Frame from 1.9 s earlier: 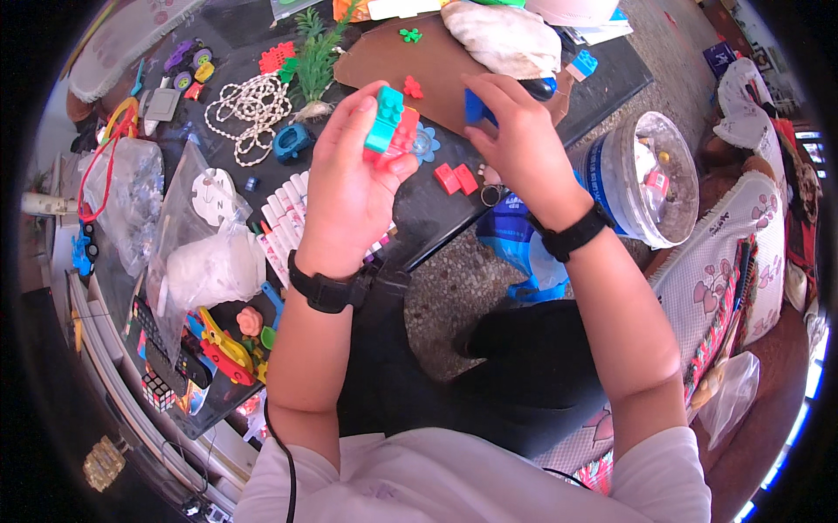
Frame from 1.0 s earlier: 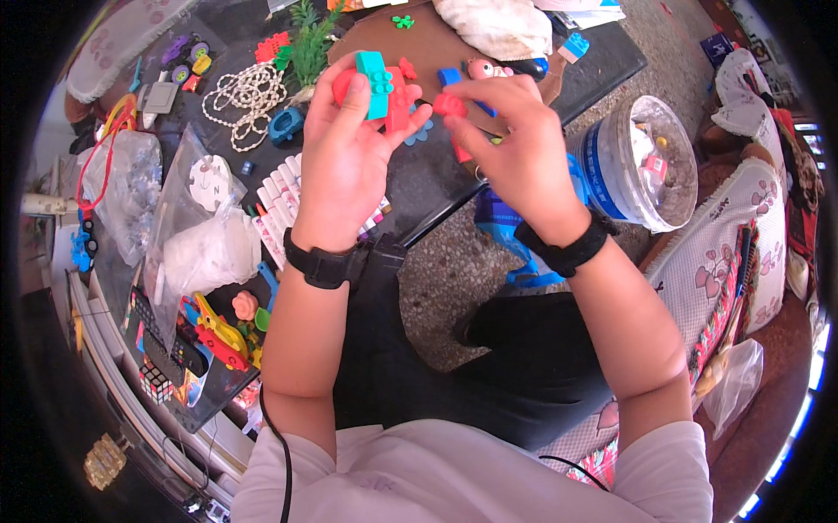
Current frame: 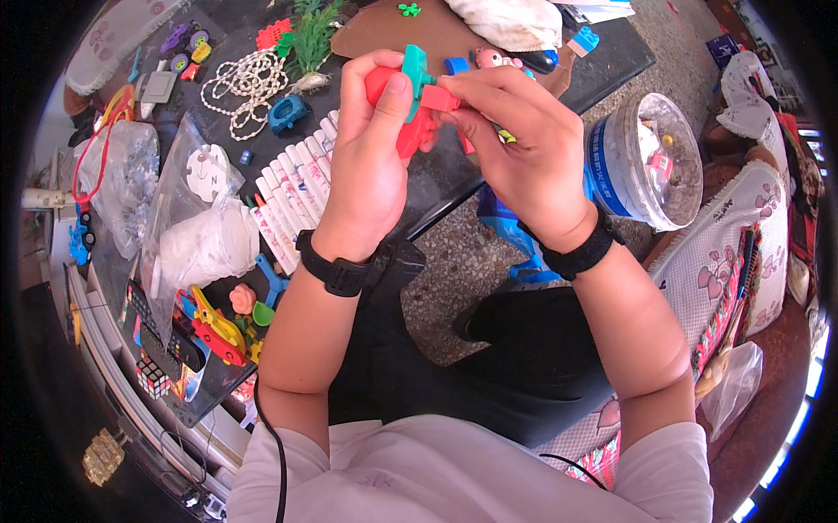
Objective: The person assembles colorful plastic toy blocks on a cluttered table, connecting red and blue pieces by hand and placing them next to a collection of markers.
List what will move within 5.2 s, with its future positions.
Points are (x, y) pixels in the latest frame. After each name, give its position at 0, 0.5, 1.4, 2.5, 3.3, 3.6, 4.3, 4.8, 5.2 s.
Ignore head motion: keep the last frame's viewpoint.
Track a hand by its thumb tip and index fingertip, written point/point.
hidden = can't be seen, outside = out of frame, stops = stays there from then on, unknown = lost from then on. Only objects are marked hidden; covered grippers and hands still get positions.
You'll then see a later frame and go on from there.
teal sloped building block: (414, 78) (418, 70) (451, 71) (472, 103) (445, 115) (453, 103) stops
red sloped studded block: (412, 133) hidden hidden (414, 104) (423, 137) (439, 126) (446, 130) stops
red curved arch block: (380, 85) (377, 86) (410, 93) (381, 79) (401, 108) (401, 107) (397, 102) (386, 98) (393, 104)
small red block with eye: (439, 98) (446, 108) (478, 83) (501, 83) (470, 116) (484, 97) (477, 107) stops
left hand: (390, 77)/(403, 61) (428, 85)/(388, 44) (456, 103)/(438, 63) (340, 74)/(395, 40) (410, 109)/(420, 102) (408, 114)/(416, 89) (375, 89)/(405, 81) (342, 86)/(388, 67) (367, 92)/(390, 78)
right hand: (457, 115)/(449, 86) (456, 124)/(451, 94) (469, 101)/(479, 79) (488, 85)/(496, 75) (462, 124)/(470, 106) (465, 111)/(473, 89) (461, 114)/(467, 97) stops

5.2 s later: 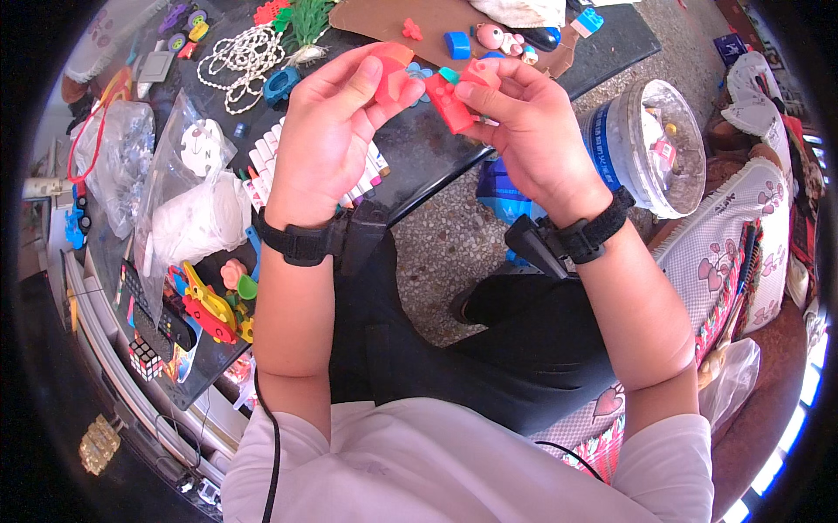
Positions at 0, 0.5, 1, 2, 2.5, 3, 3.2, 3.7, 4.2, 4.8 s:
teal sloped building block: (449, 76) (454, 68) (463, 61) (461, 59) (490, 72) (458, 62) (453, 58) (442, 51) (427, 42) (441, 29)
red sloped studded block: (449, 103) (445, 98) (454, 93) (429, 91) (455, 100) (413, 52) (394, 57) (401, 73) (395, 62) (395, 62)
red curved arch block: (390, 72) (387, 87) (386, 76) (419, 103) (434, 116) stops
small red block with eye: (479, 78) (485, 68) (493, 65) (487, 65) (511, 76) (460, 45) (423, 44) (466, 54) (450, 43) (511, 39)
left hand: (364, 61)/(389, 49) (381, 72)/(398, 60) (392, 84)/(401, 57) (451, 121)/(440, 66) (452, 129)/(459, 75) (423, 78)/(417, 27) (409, 81)/(405, 31) (405, 45)/(385, 25) (372, 30)/(376, 27) (444, 149)/(444, 106)
right hand: (465, 83)/(470, 71) (474, 73)/(477, 61) (478, 71)/(482, 54) (473, 75)/(479, 54) (491, 85)/(503, 74) (444, 63)/(464, 49) (415, 60)/(431, 47) (462, 59)/(472, 42) (445, 50)/(459, 41) (492, 46)/(504, 35)

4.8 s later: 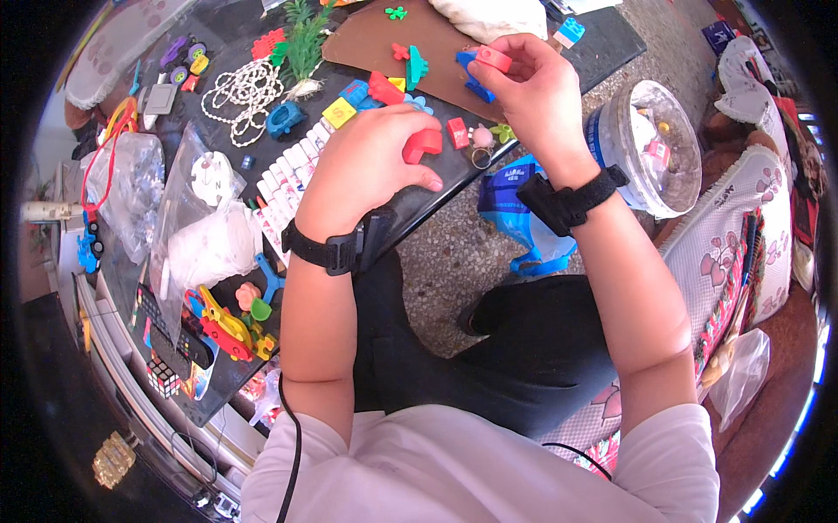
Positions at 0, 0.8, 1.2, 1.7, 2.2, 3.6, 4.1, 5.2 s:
red curved arch block: (422, 144) (400, 89) (411, 88) (414, 88) (422, 97) (434, 80) (444, 94) (452, 92)
small red block with eye: (492, 59) (477, 86) (465, 89) (471, 91) (472, 95) (478, 107) (480, 116) (494, 107)
blue half-round block: (481, 89) (440, 92) hidden hidden hidden (511, 131) (515, 134) (524, 130)
left hand: (437, 171)/(434, 130) (368, 72)/(414, 47) (404, 94)/(410, 54) (380, 89)/(408, 54) (393, 108)/(408, 57) (400, 83)/(428, 63) (422, 95)/(431, 81) (424, 90)/(437, 77)
right hand: (475, 68)/(486, 55) (451, 104)/(467, 78) (436, 108)/(449, 86) (445, 113)/(442, 94) (441, 123)/(449, 104) (456, 124)/(480, 93) (461, 132)/(479, 110) (470, 126)/(485, 104)

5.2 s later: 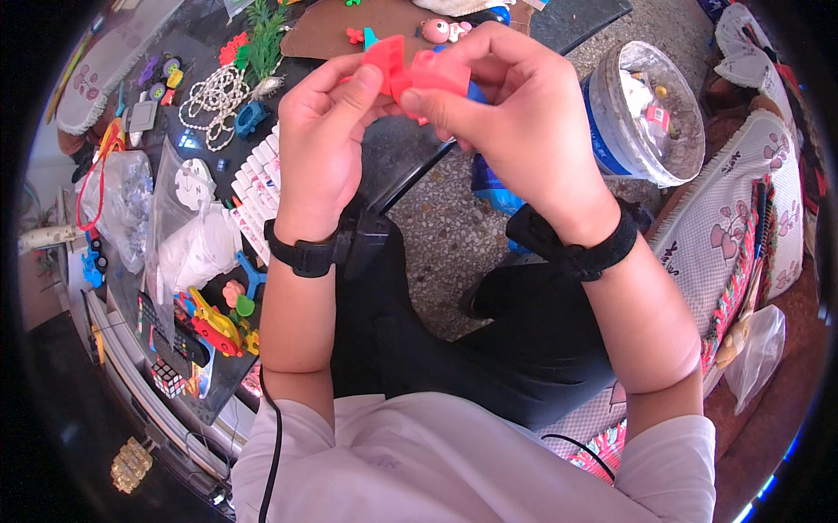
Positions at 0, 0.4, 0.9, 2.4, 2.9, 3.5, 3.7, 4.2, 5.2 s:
red curved arch block: (386, 65) (367, 70) (373, 75) (381, 64) (381, 66) (404, 97) (394, 109) (382, 107) (358, 85)
small red block with eye: (439, 75) (421, 59) (407, 70) (427, 75) (436, 79) (440, 101) (429, 107) (456, 84) (401, 97)
blue half-round block: (475, 94) (447, 116) hidden (445, 121) (468, 101) (472, 118) (461, 126) (475, 133) (439, 133)
left hand: (365, 70)/(384, 54) (331, 64)/(364, 36) (340, 67)/(369, 42) (369, 78)/(377, 40) (367, 85)/(380, 46) (411, 104)/(406, 62) (417, 131)/(400, 76) (386, 125)/(388, 74) (363, 116)/(343, 47)
right hand: (413, 99)/(429, 72) (415, 69)/(419, 89) (412, 86)/(414, 90) (414, 87)/(399, 75) (412, 105)/(419, 70) (458, 70)/(434, 89) (449, 65)/(422, 91) (466, 64)/(438, 95) (416, 63)/(398, 101)

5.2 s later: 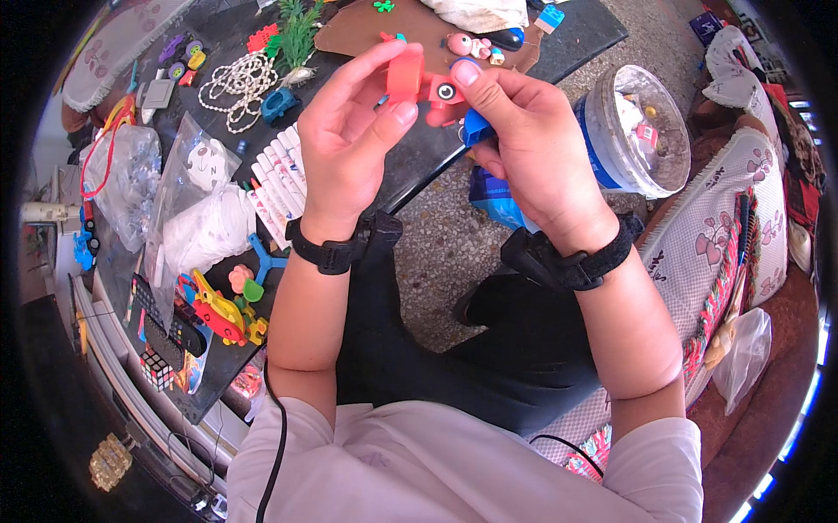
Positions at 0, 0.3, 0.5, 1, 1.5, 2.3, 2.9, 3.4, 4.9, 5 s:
red curved arch block: (406, 77) (410, 93) (408, 92) (403, 92) (404, 95) (395, 104) (401, 99) (376, 79) (441, 119) (435, 120)
small red block with eye: (445, 92) (443, 107) (438, 107) (438, 99) (435, 101) (433, 102) (452, 99) (455, 105) hidden hidden
blue half-round block: (475, 126) (468, 144) (466, 150) (497, 87) (465, 88) (457, 97) (477, 93) (486, 96) (469, 120) (460, 121)
left hand: (408, 104)/(396, 42) (434, 120)/(403, 70) (432, 115)/(397, 71) (429, 105)/(390, 68) (429, 109)/(393, 70) (437, 108)/(397, 72) (439, 111)/(398, 66) (332, 71)/(372, 30) (458, 134)/(454, 91) (453, 127)/(452, 93)
right hand: (465, 64)/(439, 96) (467, 68)/(431, 118) (456, 84)/(427, 126) (501, 82)/(488, 64) (467, 106)/(467, 76) (441, 136)/(442, 75) (465, 112)/(466, 66) (463, 117)/(476, 67) (454, 154)/(452, 82) (452, 156)/(448, 85)

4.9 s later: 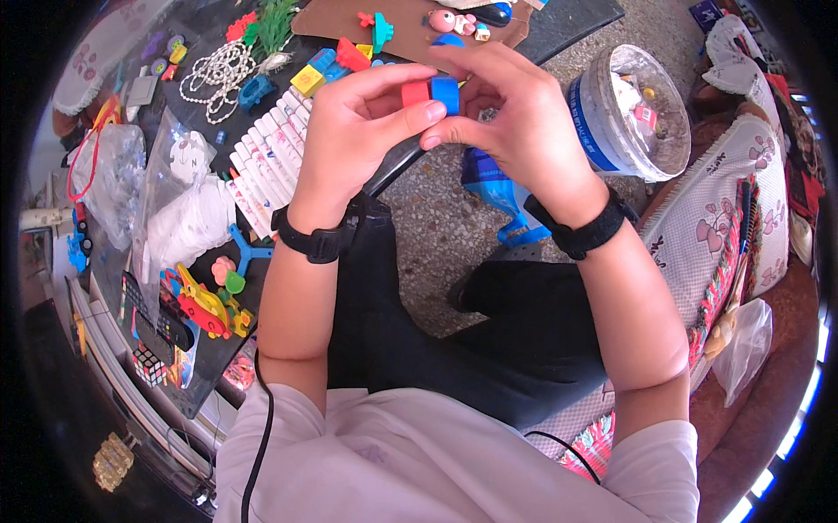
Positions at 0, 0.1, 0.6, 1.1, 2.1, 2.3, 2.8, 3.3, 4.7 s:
red curved arch block: (415, 95) (410, 98) (386, 89) (388, 100) (390, 107) stops
small red block: (428, 90) (428, 90) (428, 90) (428, 90) (423, 85) (429, 46) (379, 63) (378, 69) (392, 70)
blue half-round block: (445, 95) (437, 97) (408, 84) (409, 93) (410, 96) (410, 96) (410, 96) hidden hidden
blue half-round block: (448, 42) (448, 42) (448, 42) (449, 44) (354, 58) (352, 50) (361, 49) (364, 47) (372, 54)
left hand: (438, 111)/(434, 67) (432, 105)/(432, 69) (396, 96)/(383, 64) (405, 115)/(387, 77) (358, 56)/(347, 33) (336, 51)/(341, 37) (339, 51)/(347, 63) (347, 50)/(354, 48) (369, 63)/(357, 35)
right hand: (434, 134)/(430, 57) (433, 136)/(426, 61) (486, 65)/(494, 38) (456, 56)/(459, 29) (440, 98)/(423, 66) (433, 61)/(425, 37) (400, 60)/(389, 56) (385, 82)/(384, 59) (390, 89)/(403, 32)

